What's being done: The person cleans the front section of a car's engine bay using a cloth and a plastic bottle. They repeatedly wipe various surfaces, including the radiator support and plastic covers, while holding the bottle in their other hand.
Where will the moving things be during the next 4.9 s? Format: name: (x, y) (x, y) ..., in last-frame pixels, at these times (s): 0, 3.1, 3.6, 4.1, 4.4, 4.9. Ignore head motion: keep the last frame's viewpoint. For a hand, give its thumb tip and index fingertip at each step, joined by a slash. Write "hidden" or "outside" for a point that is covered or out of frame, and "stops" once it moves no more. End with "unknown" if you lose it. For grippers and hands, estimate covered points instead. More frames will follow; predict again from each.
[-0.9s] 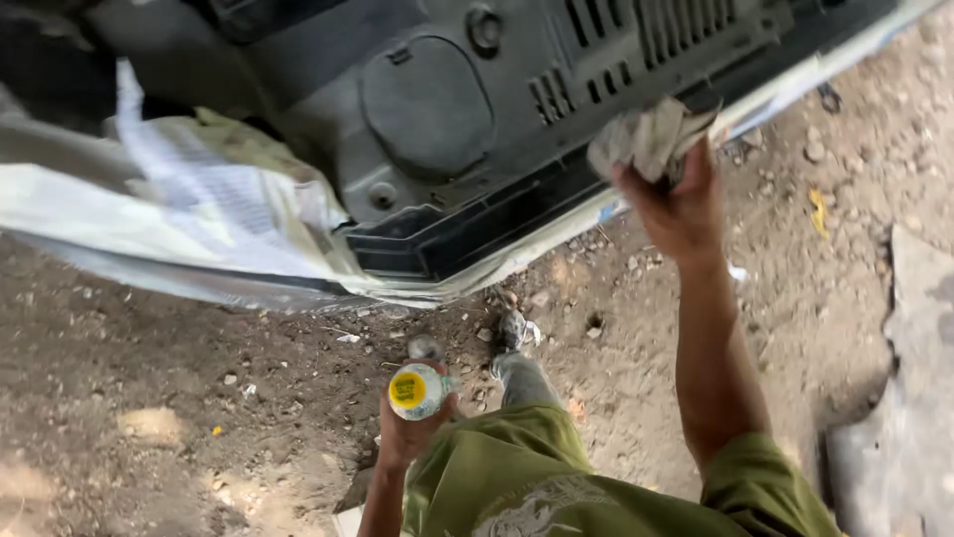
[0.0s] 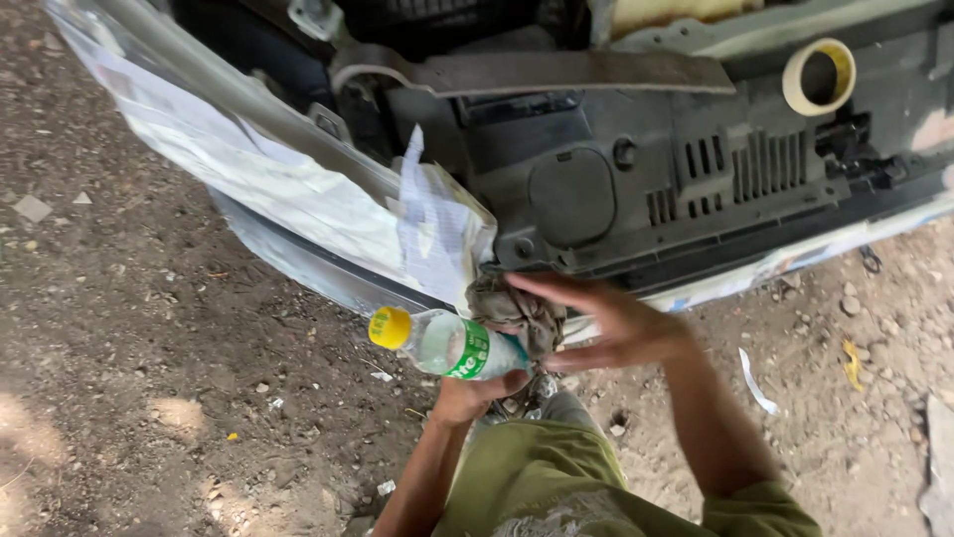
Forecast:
Sprite bottle with yellow cap: (452, 346) hidden hidden (208, 278) (378, 298) (396, 371)
gray cleaning cloth: (516, 309) hidden hidden (297, 209) (477, 253) (593, 223)
long gray-brown strip with hooked end: (537, 72) outside outside hidden hidden hidden
right hand: (546, 371)/(511, 279) outside outside outside (490, 322)/(488, 232) (598, 227)/(601, 192)

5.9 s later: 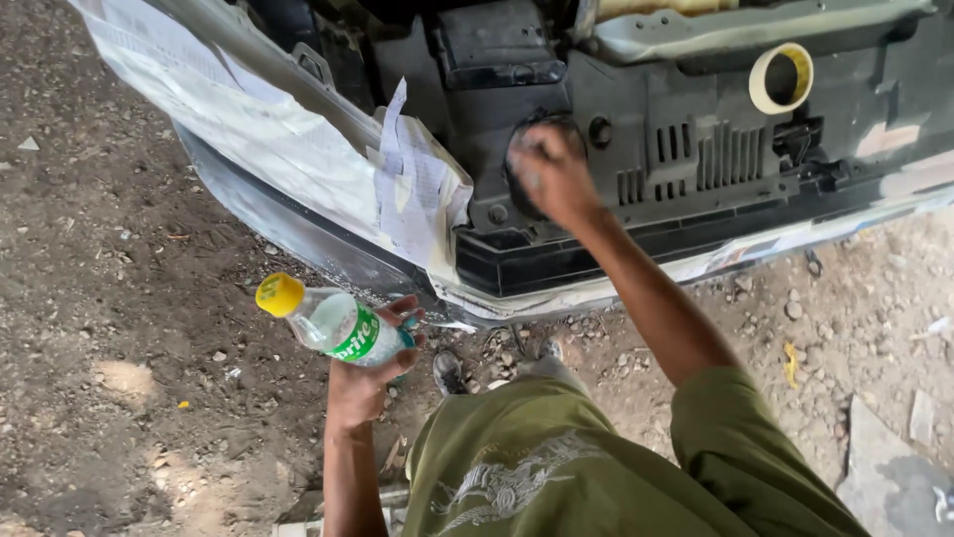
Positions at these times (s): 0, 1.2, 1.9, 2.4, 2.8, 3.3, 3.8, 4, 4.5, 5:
Sprite bottle with yellow cap: (340, 324) (395, 364) (373, 366) (374, 354) (382, 348) (398, 344) (421, 337) (434, 327) (456, 314) (531, 288)
gray cleaning cloth: (534, 154) (560, 189) (478, 192) (466, 195) (484, 215) (541, 230) (543, 236) (600, 232) (619, 216) (707, 230)
left hand: (415, 359)/(398, 319) (474, 368)/(443, 336) (441, 375)/(410, 345) (450, 367)/(418, 336) (450, 365)/(422, 332) (467, 362)/(442, 330) (485, 358)/(464, 326) (497, 352)/(479, 317) (514, 350)/(501, 313) (569, 330)/(561, 293)
right hand: (532, 172)/(524, 152) (559, 184)/(546, 174) (475, 191)/(462, 179) (469, 218)/(459, 206) (483, 219)/(470, 210) (538, 236)/(535, 222) (553, 246)/(553, 226) (602, 240)/(600, 222) (626, 222)/(624, 211) (708, 218)/(712, 199)

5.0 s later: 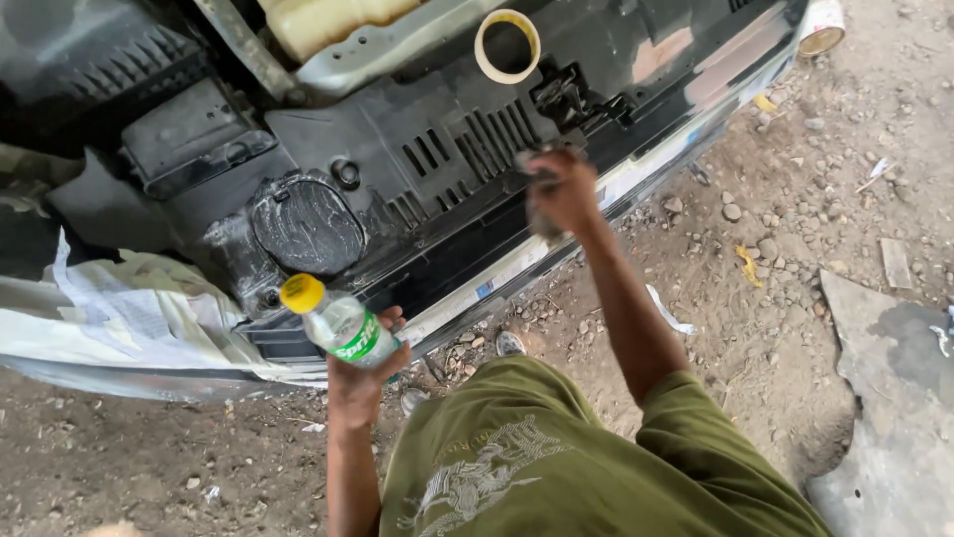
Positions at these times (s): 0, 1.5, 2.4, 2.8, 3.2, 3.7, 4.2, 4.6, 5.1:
Sprite bottle with yellow cap: (346, 328) (334, 329) (351, 338) (326, 328) (300, 328) (271, 311) (239, 361) (223, 380) (223, 388)
gray cleaning cloth: (543, 191) (373, 141) (420, 147) (398, 126) (361, 93) (329, 164) (244, 172) (219, 204) (199, 183)
roll of masking tape: (507, 46) (507, 46) outside outside stops
left hand: (405, 352)/(381, 321) (394, 343)/(368, 318) (416, 328)/(376, 309) (398, 319)/(358, 299) (369, 331)/(333, 304) (344, 326)/(313, 297) (311, 369)/(280, 341) (294, 382)/(262, 355) (293, 386)/(260, 361)
right hand: (538, 179)/(532, 161) (373, 152)/(365, 108) outside (411, 136)/(383, 102) (377, 112)/(346, 90) (344, 183)/(313, 162) (266, 192)/(232, 164) (240, 219)/(205, 196) (178, 181)/(131, 163)

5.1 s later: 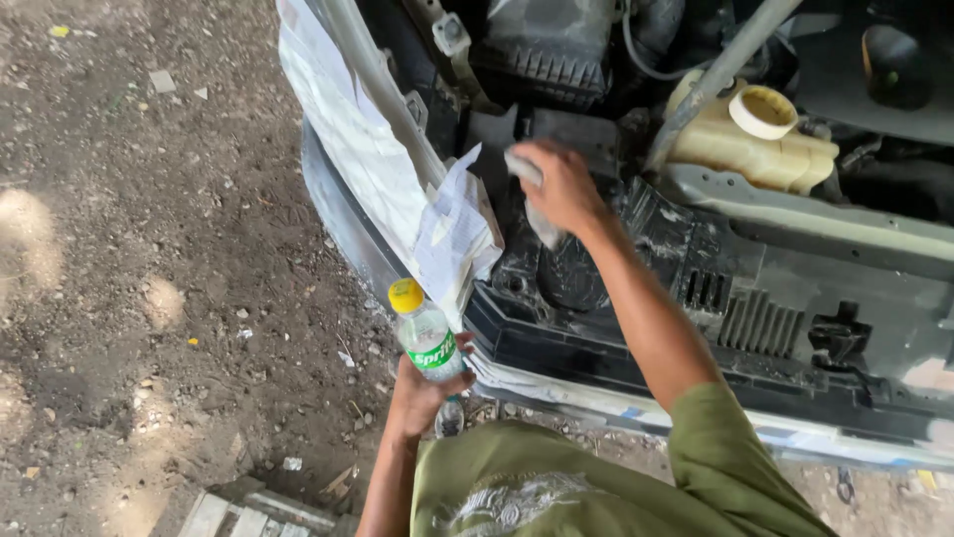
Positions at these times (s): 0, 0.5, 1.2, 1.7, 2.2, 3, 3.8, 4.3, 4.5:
Sprite bottle with yellow cap: (426, 337) (410, 348) (414, 341) (418, 336) (414, 335) (423, 328) (414, 334) stops
gray cleaning cloth: (535, 194) (492, 138) (588, 150) (580, 168) (558, 161) (598, 202) (613, 236) (603, 216) (588, 206)
right hand: (523, 181)/(512, 150) (504, 161)/(492, 157) (573, 127)/(563, 102) (562, 137)/(550, 126) (551, 134)/(543, 109) (543, 194)/(541, 165) (585, 186)/(590, 170) (567, 190)/(575, 161) (537, 168)/(544, 144)

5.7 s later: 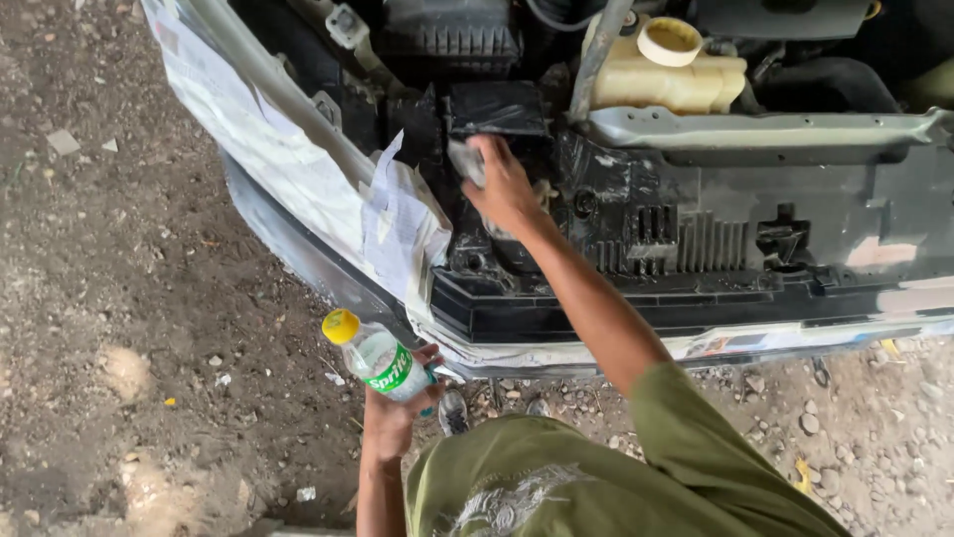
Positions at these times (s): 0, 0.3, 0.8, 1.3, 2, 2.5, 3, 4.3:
Sprite bottle with yellow cap: (382, 361) (381, 360) (385, 359) (393, 359) (391, 363) (418, 359) (419, 357) (445, 353)
gray cleaning cloth: (484, 176) (520, 227) (510, 221) (518, 240) (541, 252) (536, 261) (531, 261) (471, 261)
left hand: (441, 392)/(424, 356) (439, 387)/(423, 352) (443, 393)/(426, 355) (449, 391)/(434, 352) (442, 393)/(420, 354) (465, 398)/(448, 361) (463, 404)/(445, 359) (487, 399)/(471, 358)
right hand: (468, 177)/(471, 138) (479, 226)/(469, 210) (460, 227)/(457, 218) (464, 252)/(457, 238) (535, 245)/(528, 228) (533, 259)/(539, 243) (523, 269)/(526, 249) (459, 282)/(453, 261)

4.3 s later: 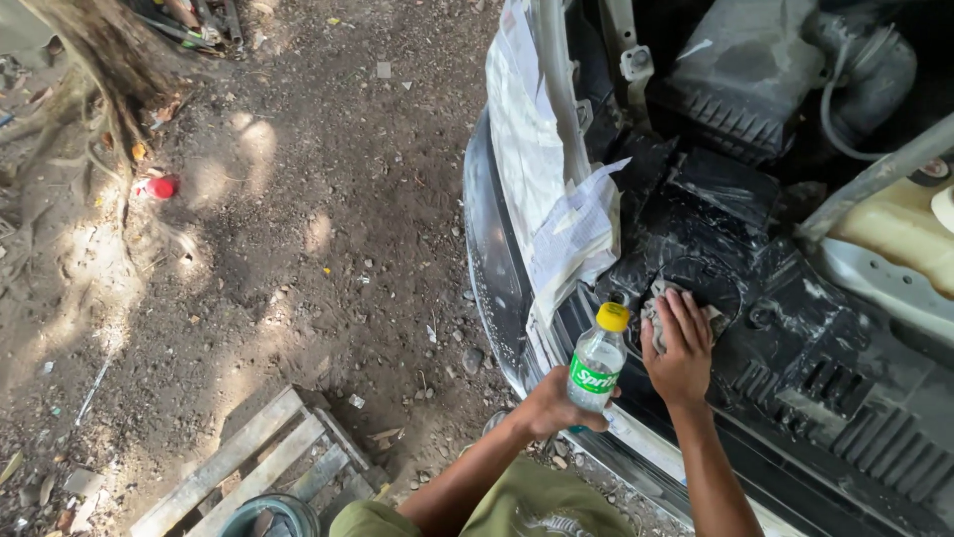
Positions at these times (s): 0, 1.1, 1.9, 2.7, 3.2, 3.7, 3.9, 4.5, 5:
Sprite bottle with yellow cap: (596, 364) (559, 352) (588, 361) (639, 354) (669, 361) (662, 374) (655, 374) (633, 298) (673, 281)
gray cleaning cloth: (674, 310) (691, 345) (692, 347) (710, 352) (709, 358) (713, 369) (725, 375) (830, 286) (765, 280)
left hand: (606, 428)/(614, 386) (572, 415)/(569, 381) (596, 425)/(582, 391) (621, 395)/(603, 341) (632, 389)/(612, 352) (641, 404)/(623, 356) (639, 404)/(621, 349) (658, 345)/(637, 307) (678, 310)/(647, 262)
right hand: (648, 320)/(658, 299) (670, 352)/(696, 336) (672, 354)/(693, 338) (750, 363)/(709, 326) (744, 360)/(718, 330) (749, 372)/(724, 350) (762, 379)/(736, 349) (799, 293)/(817, 276) (759, 299)/(794, 265)

